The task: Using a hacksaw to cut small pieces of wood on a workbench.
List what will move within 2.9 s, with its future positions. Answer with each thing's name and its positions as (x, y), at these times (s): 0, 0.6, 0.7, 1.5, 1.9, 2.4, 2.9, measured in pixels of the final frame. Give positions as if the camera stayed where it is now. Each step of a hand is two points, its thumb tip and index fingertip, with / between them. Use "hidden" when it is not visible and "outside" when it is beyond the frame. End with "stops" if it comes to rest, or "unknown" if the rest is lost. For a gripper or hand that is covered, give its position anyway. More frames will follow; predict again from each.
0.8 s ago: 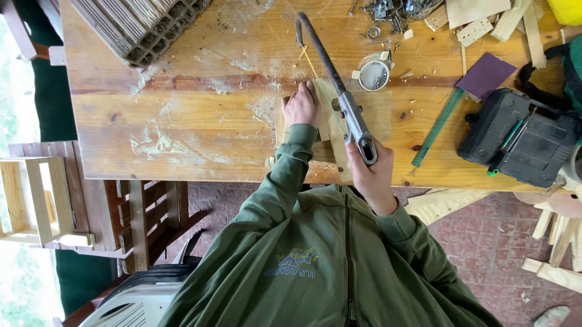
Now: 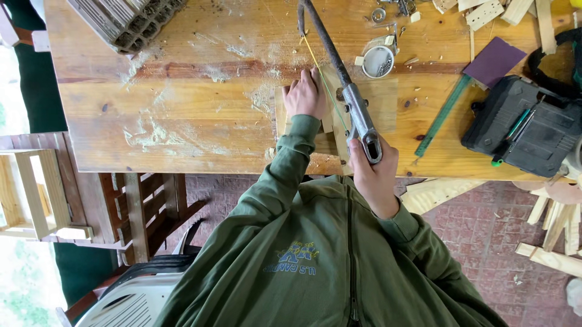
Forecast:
hacksaw with metal handle: (346, 84) (341, 78) (341, 80) (361, 85) (380, 92) (386, 93) (340, 92)
left hand: (318, 70)/(314, 81) (318, 70)/(314, 83) (319, 70)/(314, 82) (315, 70)/(314, 78) (314, 92)/(306, 79) (322, 112)/(312, 84) (317, 79)/(311, 90)
right hand: (353, 138)/(354, 157) (351, 138)/(350, 157) (351, 140)/(350, 159) (368, 151)/(370, 173) (385, 162)/(386, 178) (388, 165)/(386, 176) (348, 149)/(351, 163)

